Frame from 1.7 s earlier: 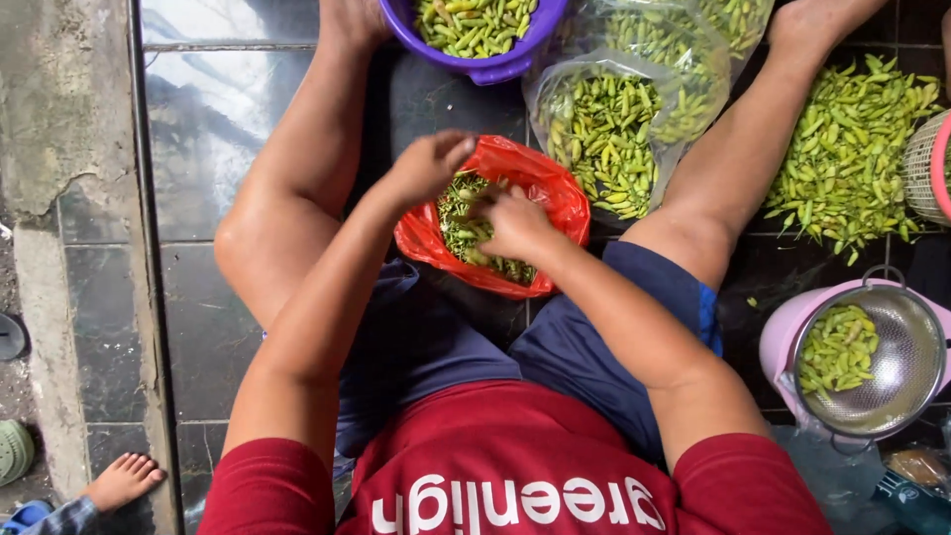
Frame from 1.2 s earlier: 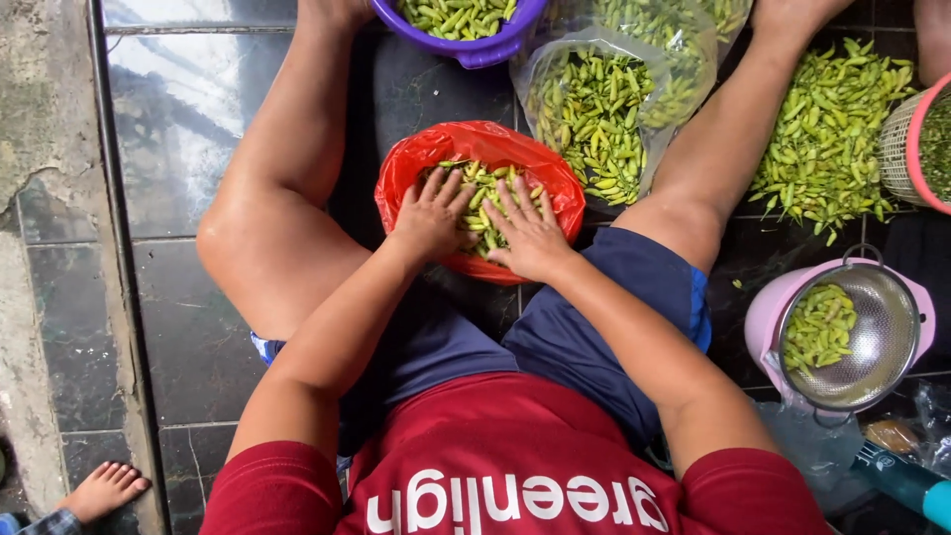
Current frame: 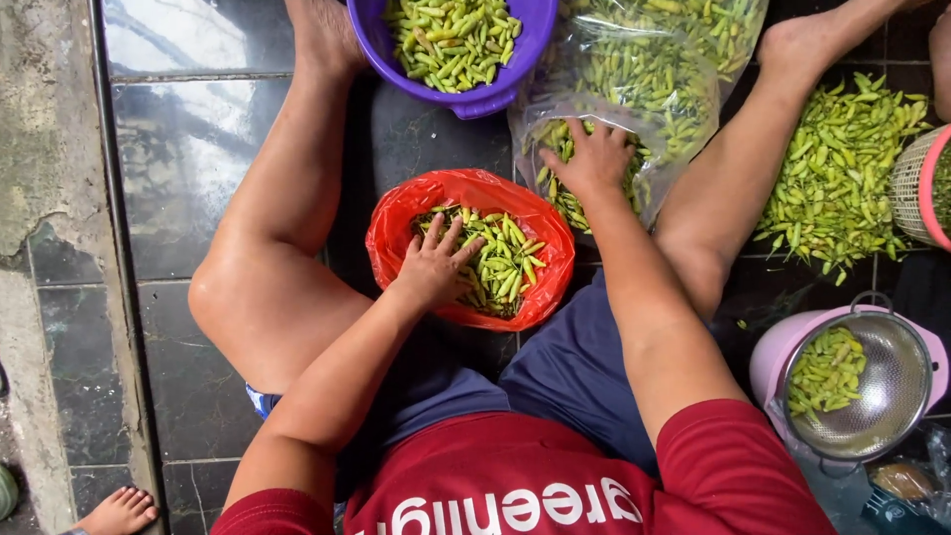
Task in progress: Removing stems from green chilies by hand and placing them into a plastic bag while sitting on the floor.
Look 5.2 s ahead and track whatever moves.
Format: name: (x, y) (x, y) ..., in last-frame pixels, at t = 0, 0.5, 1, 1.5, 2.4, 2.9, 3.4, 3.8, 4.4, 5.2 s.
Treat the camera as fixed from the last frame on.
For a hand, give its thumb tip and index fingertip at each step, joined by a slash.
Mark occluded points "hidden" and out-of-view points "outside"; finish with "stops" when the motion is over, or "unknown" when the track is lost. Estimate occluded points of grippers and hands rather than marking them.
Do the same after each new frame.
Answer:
purple plastic bowl: (452, 37) (452, 37) (452, 37) (452, 37) (452, 37) (452, 37) (452, 37) (452, 37) (452, 37) (443, 63)
handful of green chilies: hidden hidden (598, 158) (612, 201) (480, 248) hidden hidden hidden hidden hidden
handful of green chilies: hidden hidden hidden hidden hidden hidden hidden (569, 164) (594, 163) (599, 232)
left hand: (466, 292)/(480, 240) (467, 290)/(477, 241) (466, 290)/(477, 241) (470, 282)/(478, 232) (422, 217)/(401, 187) (416, 220)/(398, 194) (420, 222)/(399, 195) (418, 224)/(397, 197) (417, 214)/(393, 184) (454, 166)/(448, 134)
right hand: (545, 154)/(569, 122) (576, 154)/(579, 122) (598, 139)/(609, 120) (604, 164)/(612, 166) (475, 290)/(468, 252) (560, 198)/(581, 166) (589, 151)/(605, 123) (546, 157)/(558, 135) (582, 165)/(595, 142) (579, 214)/(583, 195)

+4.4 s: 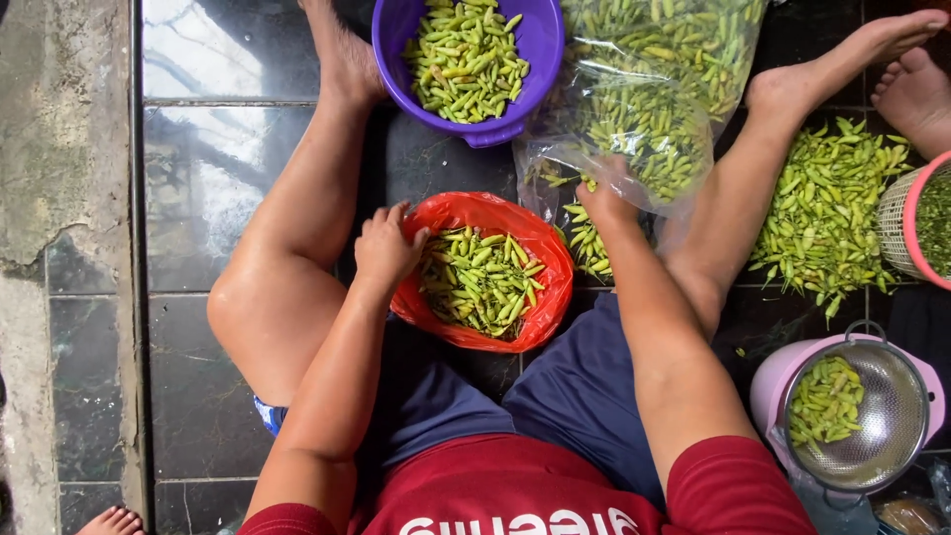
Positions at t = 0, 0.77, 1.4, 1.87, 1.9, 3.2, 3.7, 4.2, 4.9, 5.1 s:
purple plastic bowl: (467, 56) (459, 93) (447, 139) stops
handful of green chilies: (594, 187) (599, 250) (476, 260) hidden hidden hidden hidden hidden hidden hidden
small bunch of green chilies: hidden hidden hidden hidden hidden hidden (495, 291) (492, 297) (502, 294) (519, 270)
left hand: (427, 231)/(405, 203) (462, 187)/(458, 157) (441, 295)/(435, 280) (473, 341)/(475, 338) (471, 342)/(474, 340) (474, 329)/(478, 277) (480, 290)/(476, 288) (476, 292)/(475, 295) (465, 278)/(467, 281) (449, 273)/(445, 266)
right hand: (584, 189)/(596, 167) (581, 233)/(584, 215) (463, 295)/(460, 260) (546, 291)/(563, 248) (548, 290)/(561, 249) (517, 283)/(520, 271) (490, 300)/(492, 286) (486, 305)/(490, 294) (488, 298)/(491, 287) (509, 275)/(516, 257)

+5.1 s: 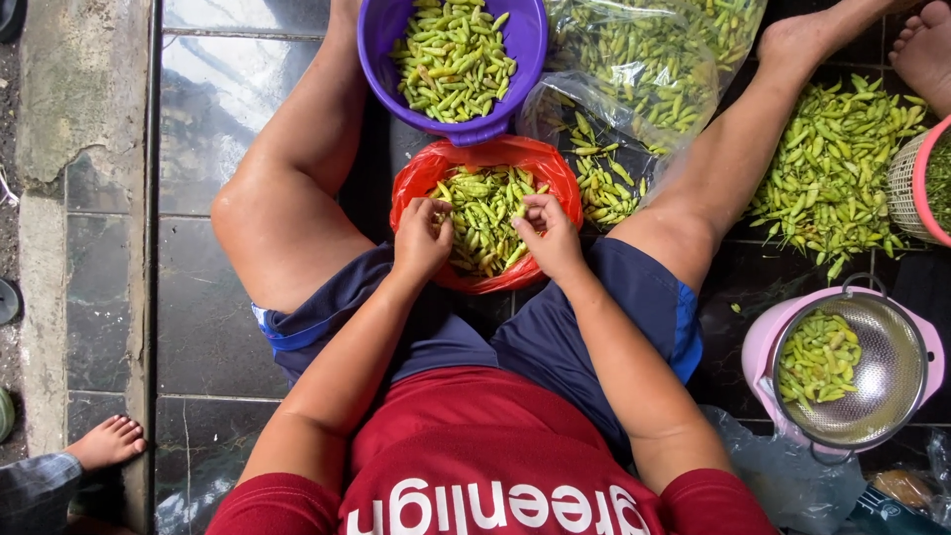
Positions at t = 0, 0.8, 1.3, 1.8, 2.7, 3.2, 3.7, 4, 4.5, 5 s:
small bunch of green chilies: (525, 217) (502, 234) (504, 239) (528, 218) (502, 226) (504, 240) (506, 239) (500, 228) (498, 234) (497, 236)
left hand: (453, 219)/(449, 212) (482, 239)/(480, 240) (488, 242)/(480, 249) (449, 220)/(445, 208) (485, 233)/(488, 231) stops
right hand: (514, 222)/(522, 203) (502, 225)/(499, 222) (507, 221)/(504, 225) (524, 195)/(526, 193) (501, 209)/(505, 217) (500, 218)/(503, 225) (499, 215)/(500, 224) (495, 229)/(498, 223) (494, 224)/(495, 223) (496, 221)/(495, 221)

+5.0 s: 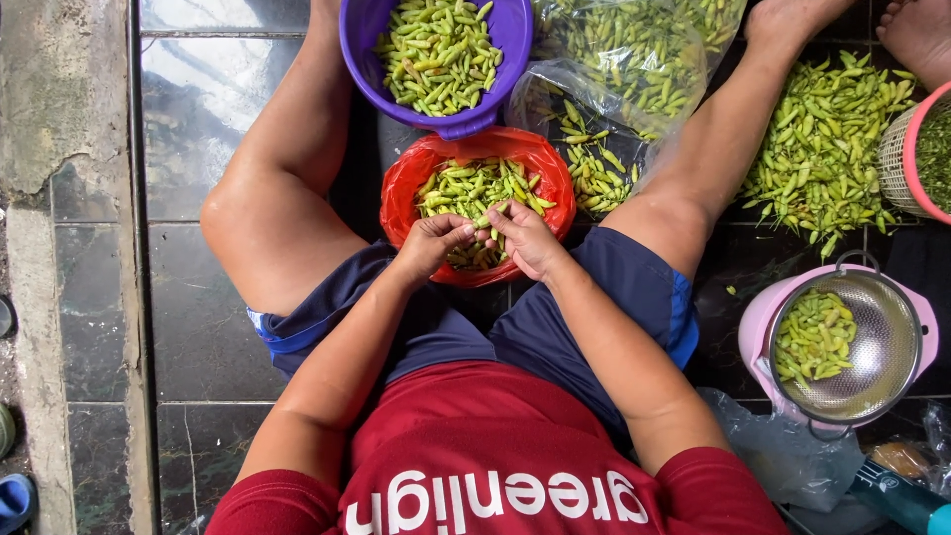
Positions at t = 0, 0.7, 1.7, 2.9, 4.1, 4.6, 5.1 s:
small bunch of green chilies: (490, 226) (494, 222) (523, 223) (526, 213) (493, 220) (492, 226) (496, 231)
left hand: (476, 230)/(477, 227) (477, 235)/(476, 231) (468, 212)/(455, 201) (477, 226)/(474, 225) (468, 218)/(466, 213) (469, 222)/(468, 218) (471, 224)/(471, 221)
right hand: (489, 211)/(488, 211) (488, 212)/(488, 210) (521, 194)/(518, 198) (528, 183)/(525, 192) (487, 214)/(488, 208) stops

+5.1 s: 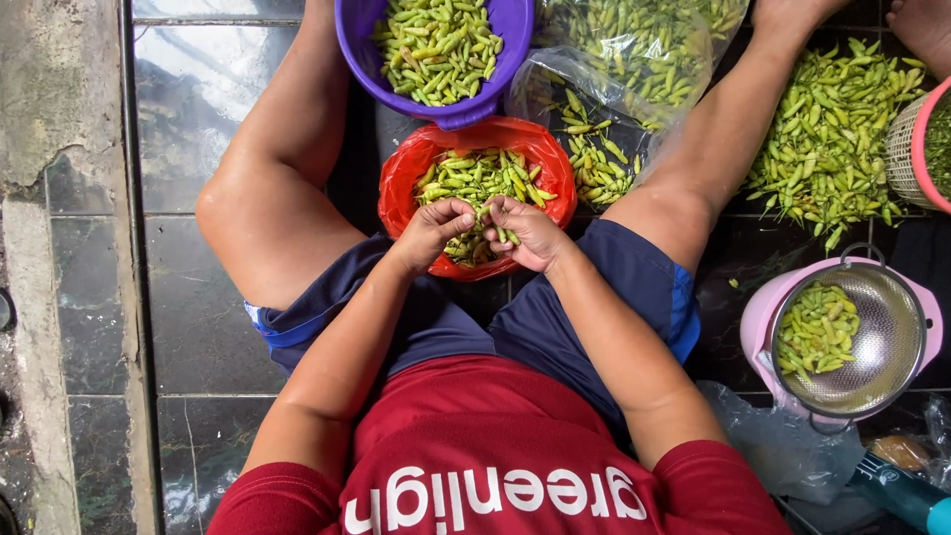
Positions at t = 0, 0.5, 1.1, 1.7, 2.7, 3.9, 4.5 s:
small bunch of green chilies: (499, 224) (533, 209) (509, 207) (502, 215) (536, 206) (510, 211) (515, 215)
left hand: (475, 217)/(475, 214) (469, 211)/(475, 207) (478, 199)/(471, 200) (475, 202)/(474, 212) (463, 243)/(446, 233) (485, 218)/(485, 218) (483, 213)/(482, 219)
right hand: (493, 201)/(490, 203) (531, 180)/(530, 180) (494, 209)/(499, 192) (486, 217)/(488, 205) (531, 182)/(527, 174) (501, 196)/(504, 201) (512, 186)/(508, 197)

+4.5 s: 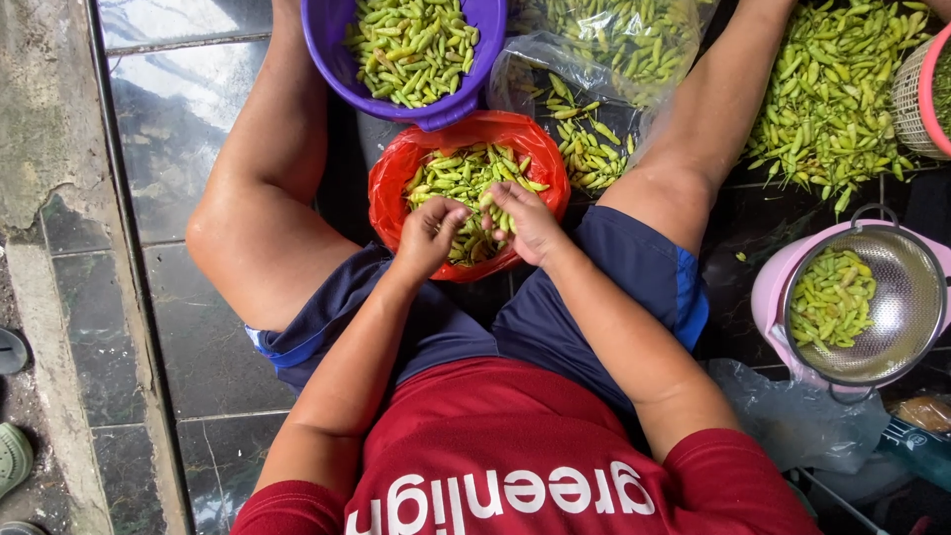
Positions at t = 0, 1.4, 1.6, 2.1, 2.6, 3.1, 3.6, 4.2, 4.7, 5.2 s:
small bunch of green chilies: (498, 211) (489, 220) (509, 209) (519, 199) (492, 203) (493, 211) (491, 216) (530, 191) (510, 202) (482, 216)
left hand: (464, 212)/(464, 219) (464, 215)/(462, 222) (454, 208)/(453, 209) (452, 195)/(445, 192) (469, 205)/(467, 198) (466, 205)/(469, 208) (468, 209)/(470, 214) (452, 192)/(453, 186) (458, 191)/(450, 190) (456, 205)/(456, 211)
right hand: (492, 183)/(490, 194) (481, 193)/(482, 200) (500, 175)/(500, 184) (520, 165)/(511, 173) (484, 194)/(484, 190) (483, 196)/(481, 190) (479, 204)/(474, 198) (531, 168)/(528, 163) (496, 185)/(497, 179) (469, 218)/(470, 206)

